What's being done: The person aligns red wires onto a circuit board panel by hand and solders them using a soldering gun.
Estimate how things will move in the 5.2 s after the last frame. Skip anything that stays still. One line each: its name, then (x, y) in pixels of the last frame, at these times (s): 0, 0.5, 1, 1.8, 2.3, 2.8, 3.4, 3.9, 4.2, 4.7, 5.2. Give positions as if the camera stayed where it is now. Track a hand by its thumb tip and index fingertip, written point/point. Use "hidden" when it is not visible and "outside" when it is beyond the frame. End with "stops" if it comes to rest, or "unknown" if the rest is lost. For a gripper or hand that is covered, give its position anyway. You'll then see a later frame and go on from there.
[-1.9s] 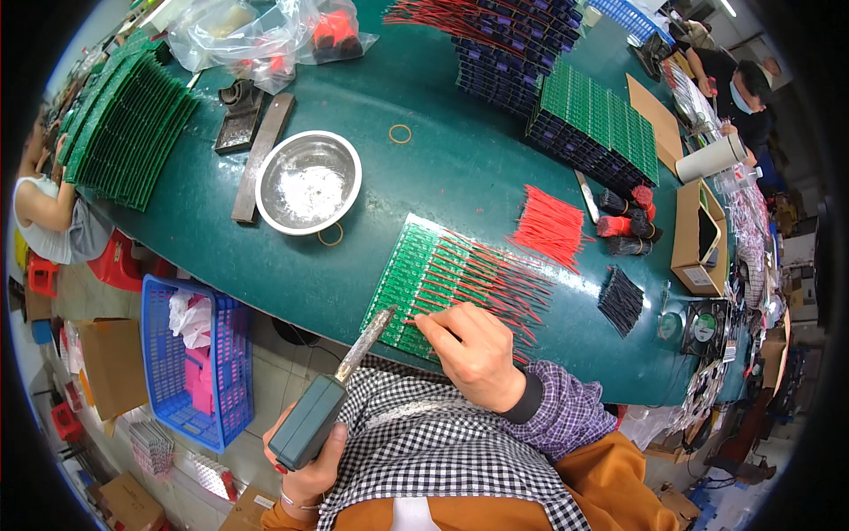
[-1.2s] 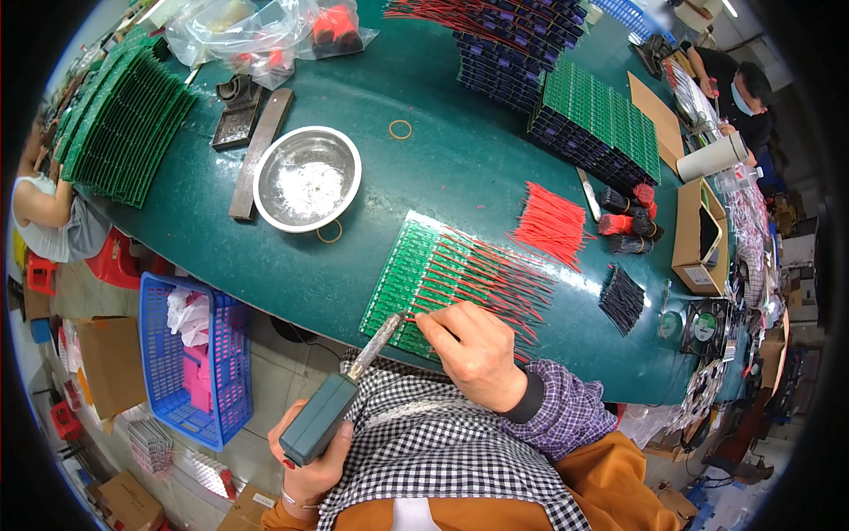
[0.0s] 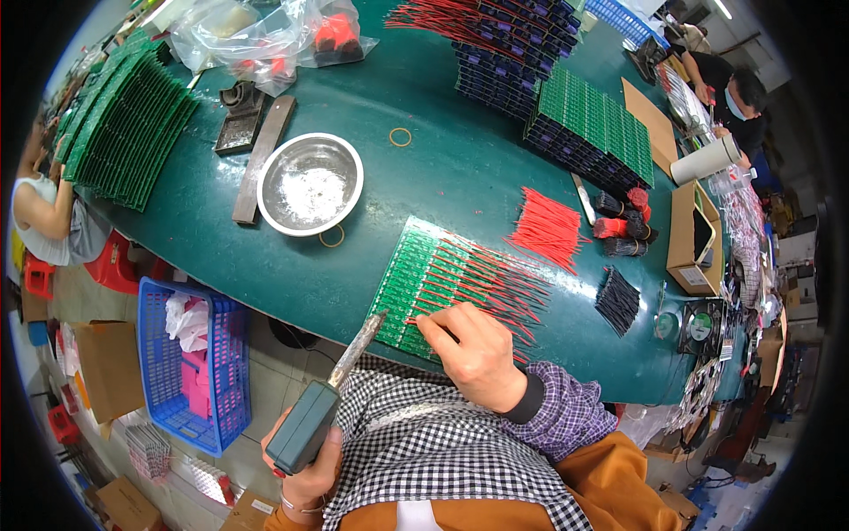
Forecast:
grey-green soldering gun: (312, 413) (322, 411) (323, 410) (211, 289) (293, 394) (319, 418) (326, 416) (328, 414) (321, 419) (327, 414) (318, 420)
left hand: (332, 436)/(318, 420) (343, 433)/(329, 417) (342, 432)/(328, 419) (243, 341)/(216, 315) (331, 421)/(303, 387) (347, 436)/(337, 431) (349, 437)/(338, 427) (348, 437)/(337, 425) (345, 440)/(333, 427) (347, 439)/(336, 427) (338, 439)/(327, 422)

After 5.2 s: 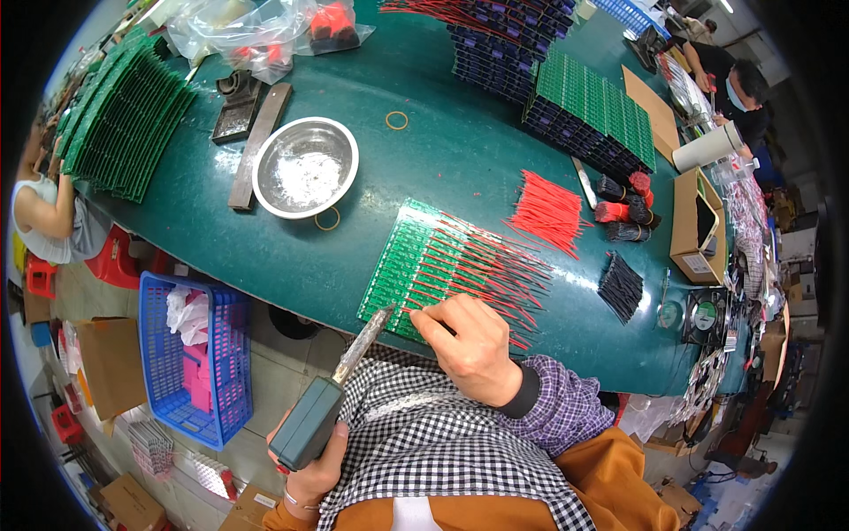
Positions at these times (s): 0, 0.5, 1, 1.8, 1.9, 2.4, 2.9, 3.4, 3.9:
grey-green soldering gun: (316, 409) (316, 409) (319, 411) (309, 416) (309, 415) (291, 408) (268, 387) (277, 389) (292, 394)
small bunch of red wires: (411, 311) (411, 310) (411, 318) (409, 318) (408, 317) (484, 263) (544, 217) (554, 223) (557, 219)
left hand: (336, 428)/(325, 410) (342, 428)/(330, 418) (341, 433)/(330, 421) (338, 435)/(327, 425) (338, 434)/(328, 423) (324, 423)/(302, 398) (293, 401)/(269, 379) (312, 407)/(290, 380) (326, 415)/(311, 393)
right hand: (429, 328)/(417, 316) (427, 327)/(417, 316) (425, 334)/(414, 322) (425, 335)/(414, 323) (425, 337)/(412, 320) (469, 385)/(486, 325) (552, 237)/(549, 222) (559, 229)/(557, 229) (561, 222)/(561, 219)

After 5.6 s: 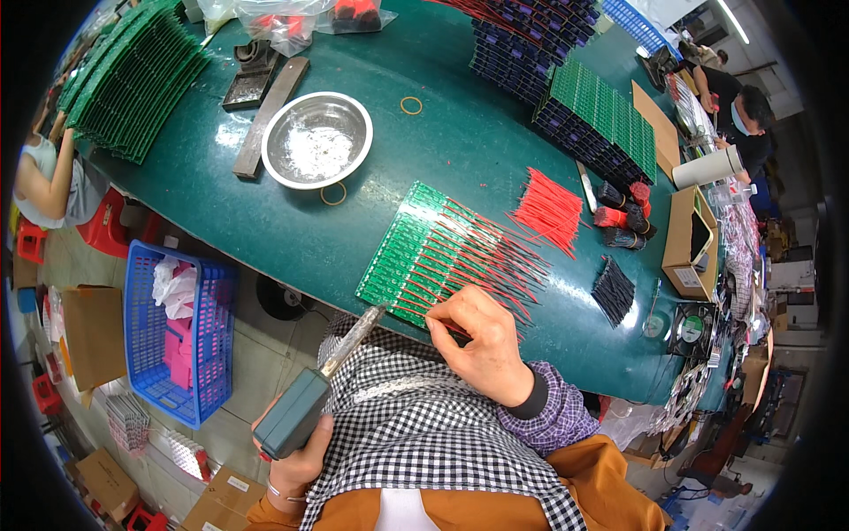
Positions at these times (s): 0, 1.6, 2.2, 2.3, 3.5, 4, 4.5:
grey-green soldering gun: (302, 400) (293, 400) (271, 377) (272, 375) (297, 359) (313, 357) (317, 353)
small bunch of red wires: hidden (413, 312) (525, 223) (541, 220) hidden hidden hidden
small bunch of black wires: hidden hidden hidden hidden (601, 280) (610, 274) (581, 240)
left hand: (325, 419)/(314, 406) (319, 422)/(307, 406) (297, 396)/(278, 370) (295, 391)/(275, 366) (331, 383)/(317, 356) (336, 386)/(326, 360) (343, 380)/(328, 347)

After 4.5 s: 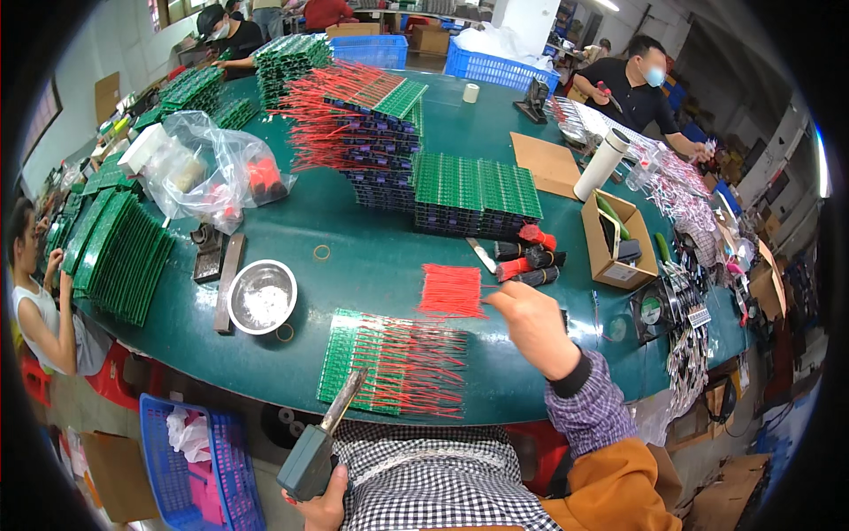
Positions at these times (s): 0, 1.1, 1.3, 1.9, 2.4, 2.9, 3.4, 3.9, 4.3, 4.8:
grey-green soldering gun: (310, 451) (284, 418) (298, 425) (305, 420) (308, 423) (298, 438) (299, 431) (308, 425) (298, 432) (298, 432)
small bunch of black wires: (487, 300) (370, 320) (372, 323) stops
left hand: (336, 468)/(319, 446) (306, 436)/(277, 409) (312, 441)/(288, 419) (323, 436)/(306, 415) (325, 437)/(310, 420) (311, 448)/(291, 431) (321, 445)/(306, 426) stops
right hand: (505, 308)/(493, 303) (389, 335)/(375, 319) (390, 341)/(376, 322) (389, 345)/(375, 323) stops

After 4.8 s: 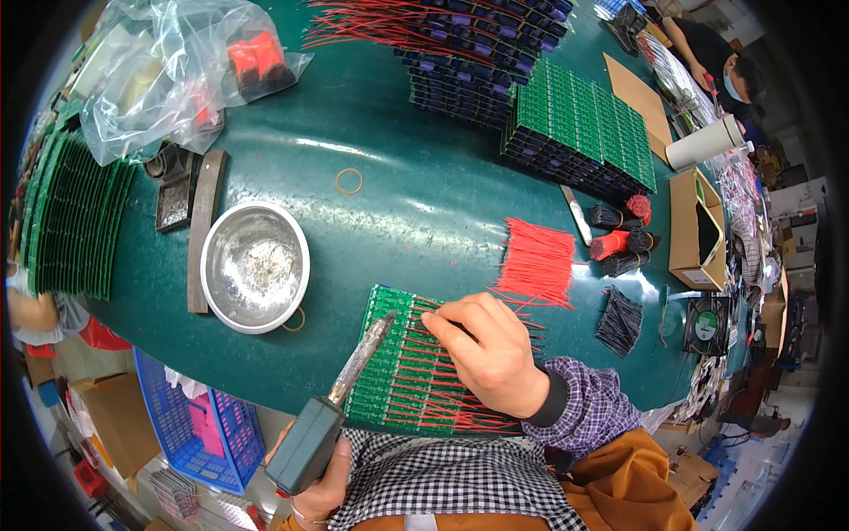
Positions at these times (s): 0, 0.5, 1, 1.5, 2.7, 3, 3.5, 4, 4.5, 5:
small bunch of black wires: (423, 312) (416, 320) (414, 321) (414, 319) (413, 329) (413, 329) (414, 328) (411, 338) stops
left hand: (342, 446)/(325, 429) (341, 447)/(324, 427) (343, 446)/(327, 430) (334, 449)/(320, 433) (341, 445)/(325, 430) (337, 449)/(322, 436) (334, 452)/(317, 438) (337, 452)/(322, 440) (340, 451)/(325, 438) (334, 457)/(318, 445)
right hand: (445, 342)/(430, 317) (440, 349)/(422, 323) (437, 348)/(422, 323) (437, 349)/(422, 322) (437, 357)/(421, 332) (438, 355)/(422, 332) (439, 354)/(422, 332) (434, 364)/(419, 341) stops

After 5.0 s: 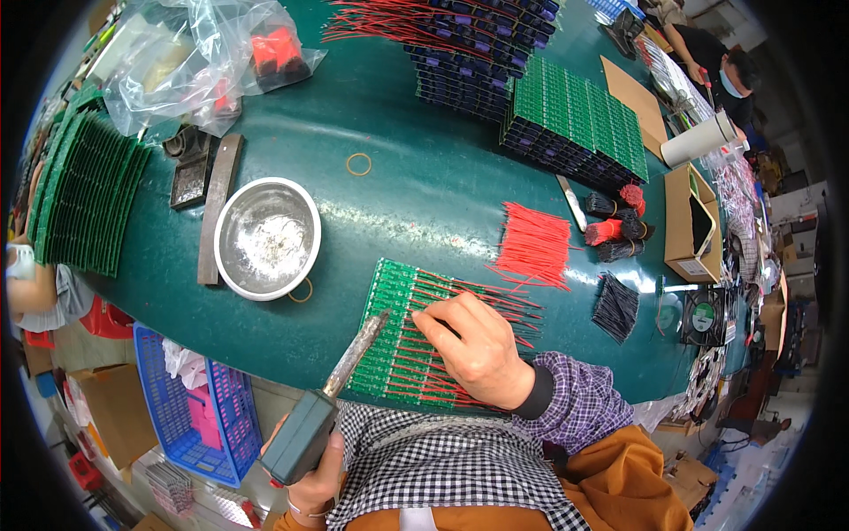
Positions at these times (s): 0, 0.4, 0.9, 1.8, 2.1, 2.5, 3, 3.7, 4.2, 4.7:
small bunch of black wires: (413, 312) (414, 320) (412, 322) (410, 321) (410, 325) (408, 329) stops
left hand: (333, 437)/(317, 424) (330, 439)/(310, 424) (341, 439)/(327, 426) (335, 446)/(314, 427) (336, 446)/(315, 427) (335, 444)/(323, 429) (338, 444)/(326, 432) (334, 448)/(320, 436) stops
right hand: (436, 338)/(421, 314) (437, 344)/(422, 322) (433, 347)/(419, 325) (436, 346)/(418, 323) (435, 348)/(417, 329) (434, 353)/(415, 333) (433, 351)/(414, 331) (434, 357)/(415, 340) (427, 354)/(411, 340) (428, 353)/(412, 339)

